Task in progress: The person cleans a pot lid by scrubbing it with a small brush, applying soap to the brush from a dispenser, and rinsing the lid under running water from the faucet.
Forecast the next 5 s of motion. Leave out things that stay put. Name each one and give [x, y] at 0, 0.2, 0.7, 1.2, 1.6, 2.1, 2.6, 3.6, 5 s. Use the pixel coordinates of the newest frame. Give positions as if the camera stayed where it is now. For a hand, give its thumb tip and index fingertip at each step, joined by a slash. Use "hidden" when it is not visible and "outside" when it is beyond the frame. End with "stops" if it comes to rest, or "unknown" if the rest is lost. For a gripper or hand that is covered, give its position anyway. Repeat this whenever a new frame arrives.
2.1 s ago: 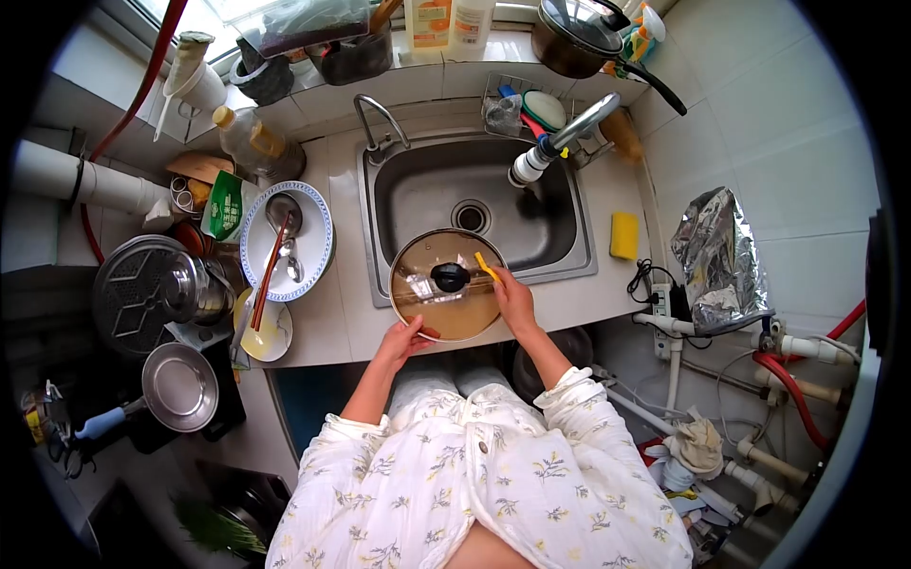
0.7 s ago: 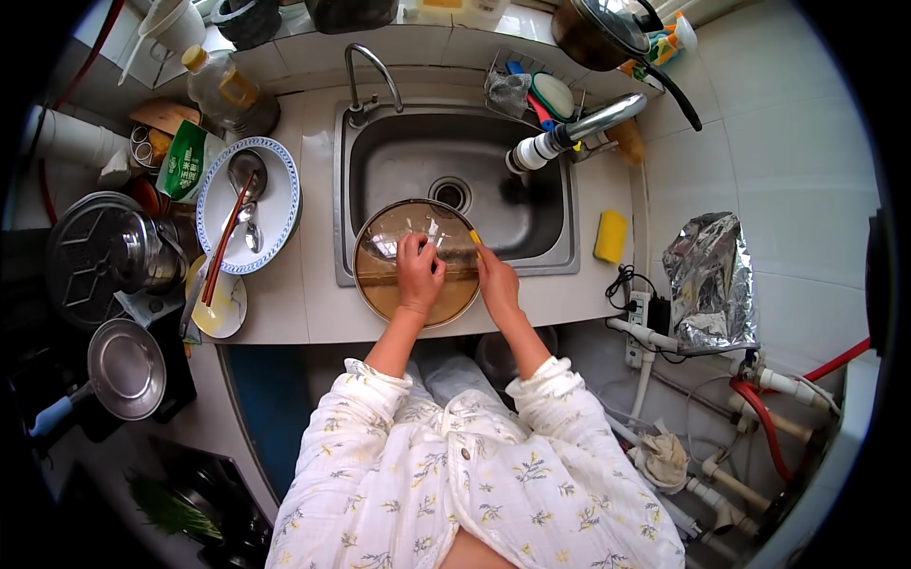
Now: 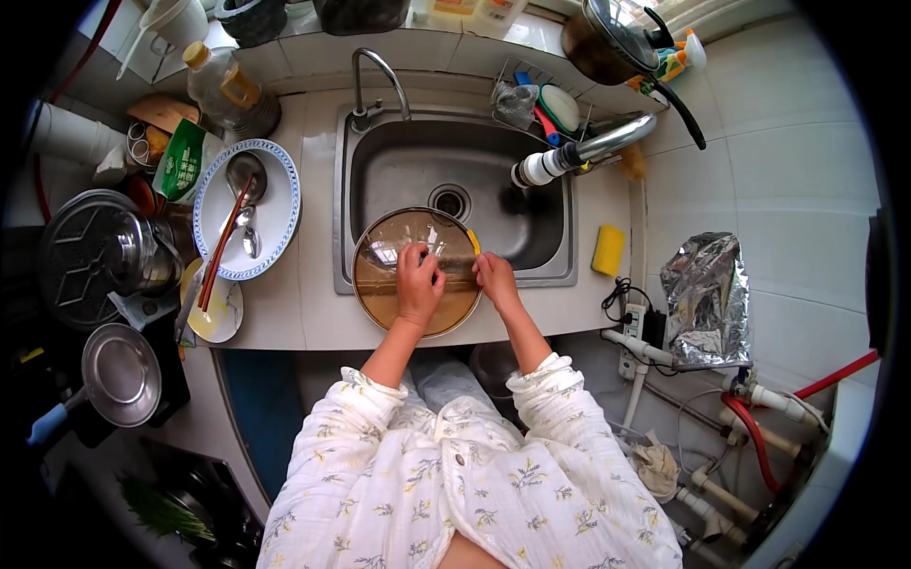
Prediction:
glass pot lid with black knob: [419, 272] [418, 271] [419, 271] [420, 271] [420, 273] [421, 275] [423, 277] [433, 281] [427, 290]
small yellow brush: [475, 246] [484, 271] [484, 258] [475, 241] [484, 255] [474, 242] [474, 237] [468, 233] [482, 255]
left hand: [435, 270]/[431, 268] [435, 269]/[431, 266] [437, 270]/[433, 266] [438, 273]/[435, 265] [437, 275]/[432, 270] [439, 277]/[434, 272] [441, 282]/[436, 277] [448, 288]/[446, 280] [443, 292]/[442, 273]
right hand: [480, 256]/[477, 270] [490, 282]/[487, 297] [489, 268]/[487, 284] [483, 248]/[484, 266] [493, 264]/[496, 281] [484, 250]/[488, 267] [480, 240]/[488, 257] [475, 236]/[483, 251] [490, 265]/[495, 270]

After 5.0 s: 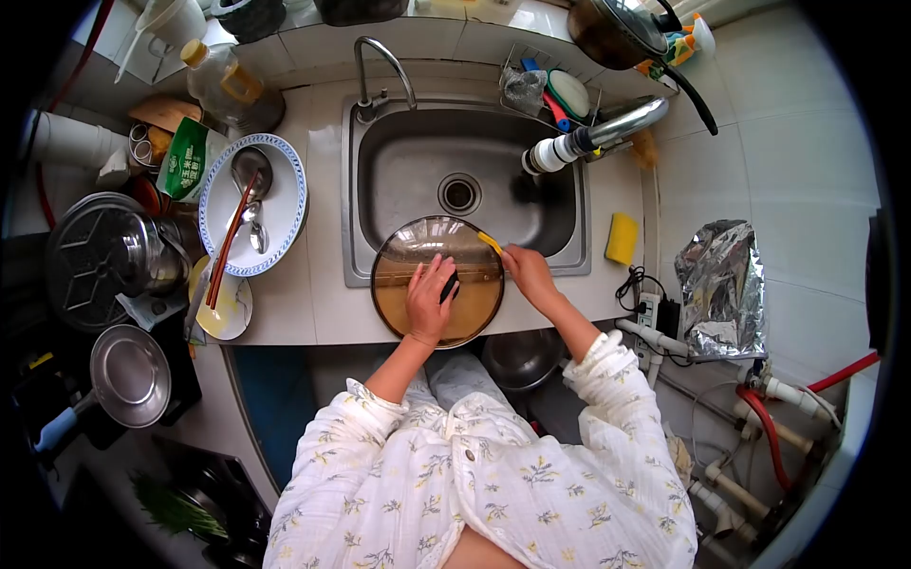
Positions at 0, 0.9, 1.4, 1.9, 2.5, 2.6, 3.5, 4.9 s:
small yellow brush: [494, 245] [499, 253] [499, 244] [497, 241] [482, 223] [488, 225] [496, 243] [464, 227]
left hand: [455, 283]/[453, 264] [462, 293]/[463, 276] [469, 289]/[472, 270] [470, 293]/[474, 274] [462, 307]/[472, 286] [460, 302]/[467, 281] [474, 289]/[455, 291] [470, 293]/[454, 290]
right hand: [502, 255]/[508, 260] [508, 261]/[515, 269] [509, 250]/[515, 258] [506, 246]/[515, 255] [480, 238]/[488, 228] [481, 242]/[490, 235] [505, 257]/[507, 260] [473, 236]/[479, 241]

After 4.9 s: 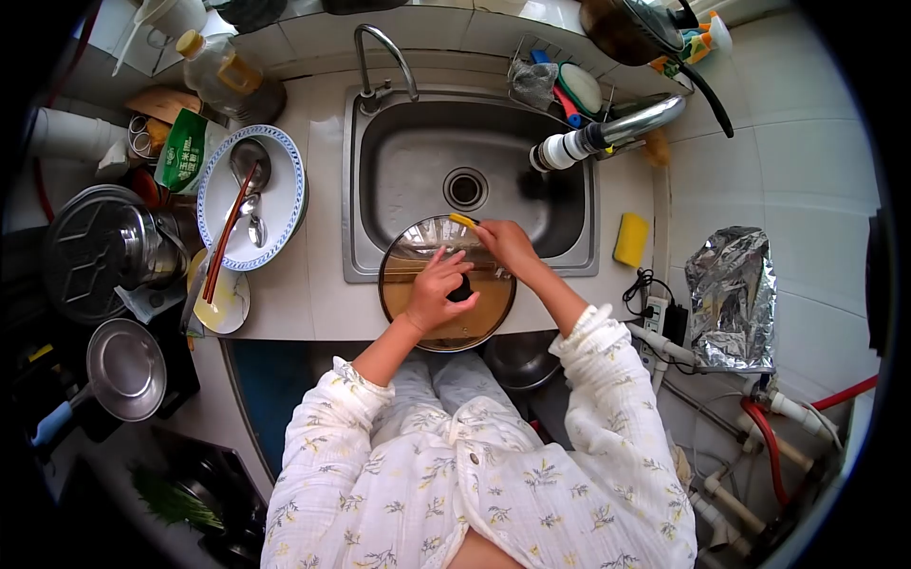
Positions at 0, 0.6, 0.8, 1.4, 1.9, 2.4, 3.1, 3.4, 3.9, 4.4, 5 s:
small yellow brush: [468, 223] [445, 222] [483, 223] [515, 255] [527, 248] [496, 230] [509, 241] [473, 219] stops
left hand: [472, 293]/[456, 289] [475, 295]/[462, 286] [471, 307]/[458, 296] [467, 289]/[459, 288] [468, 302]/[464, 297] [469, 290]/[467, 283] [467, 289]/[465, 284] [467, 289]/[464, 282] [466, 291]/[465, 283] [466, 294]/[465, 287] [459, 297]/[470, 276]
right hand: [478, 233]/[483, 239] [459, 226]/[469, 233] [494, 234]/[498, 242] [527, 266]/[530, 269] [536, 261]/[538, 268] [504, 242]/[508, 250] [517, 247]/[522, 254] [488, 222]/[497, 228] [491, 220]/[501, 226] [484, 220]/[493, 223] [488, 229]/[498, 235]

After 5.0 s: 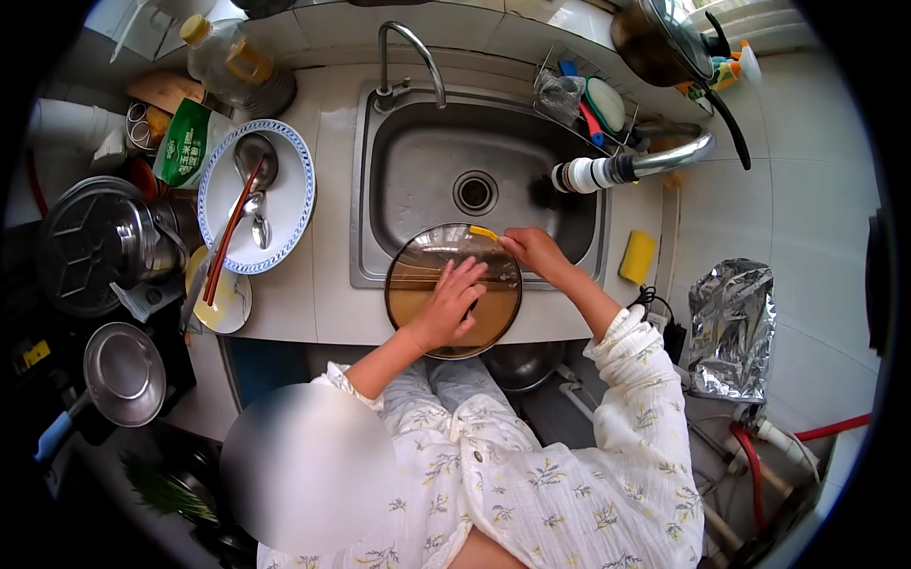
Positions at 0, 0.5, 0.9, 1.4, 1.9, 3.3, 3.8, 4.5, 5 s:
glass pot lid with black knob: [454, 290] [454, 291] [452, 289] [447, 294] [446, 295] [434, 297] [434, 295] [434, 296] [433, 289]
small yellow brush: [487, 233] [478, 233] [512, 248] [496, 243] [455, 238] [457, 240] [474, 243] [450, 238] [487, 242]
left hand: [469, 311]/[481, 291] [470, 303]/[477, 281] [464, 303]/[479, 282] [461, 311]/[476, 296] [458, 316]/[476, 299] [461, 312]/[457, 309] [459, 310]/[452, 309] [459, 315]/[442, 314] [456, 310]/[443, 304]
right hand: [501, 243]/[510, 249] [489, 241]/[497, 245] [522, 255]/[531, 260] [506, 251]/[517, 256] [466, 246]/[477, 249] [466, 250]/[475, 256] [482, 252]/[490, 259] [461, 247]/[472, 253] [496, 251]/[506, 257]

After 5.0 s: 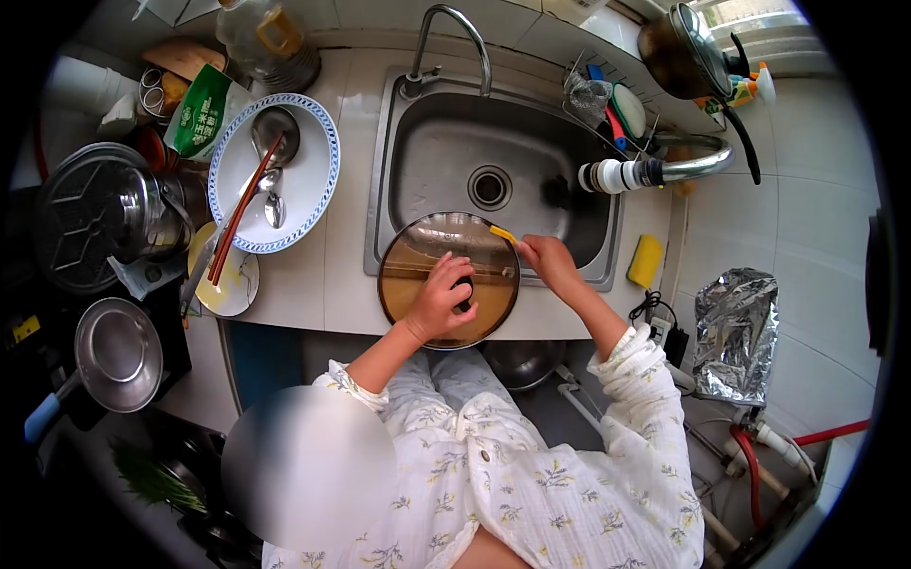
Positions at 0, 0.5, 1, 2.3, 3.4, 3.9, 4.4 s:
small yellow brush: [507, 236] [484, 229] [433, 229] [539, 253] [591, 222] [642, 190] [614, 194]
left hand: [474, 303]/[462, 295] [470, 311]/[462, 302] [470, 315]/[463, 305] [505, 240]/[513, 246] [548, 204]/[546, 215] [563, 176]/[564, 172] [563, 166]/[561, 165]
right hand: [516, 245]/[525, 253] [494, 236]/[506, 241] [446, 237]/[458, 238] [559, 263]/[565, 261] [601, 240]/[605, 243] [660, 195]/[657, 193] [633, 204]/[631, 203]

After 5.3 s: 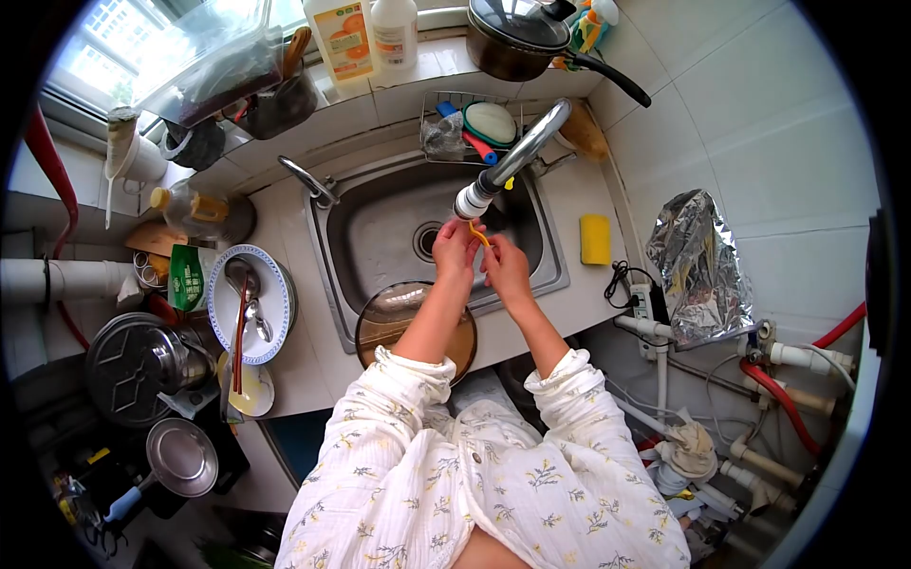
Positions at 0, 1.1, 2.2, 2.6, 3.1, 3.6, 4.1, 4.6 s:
small yellow brush: [480, 236] [420, 212] [331, 23] outside [350, 7] [350, 12] stops
left hand: [458, 217]/[465, 217] [420, 221]/[419, 209] [343, 1]/[348, 3] outside outside outside stops
right hand: [486, 247]/[484, 245] [556, 144]/[563, 147] outside outside stops

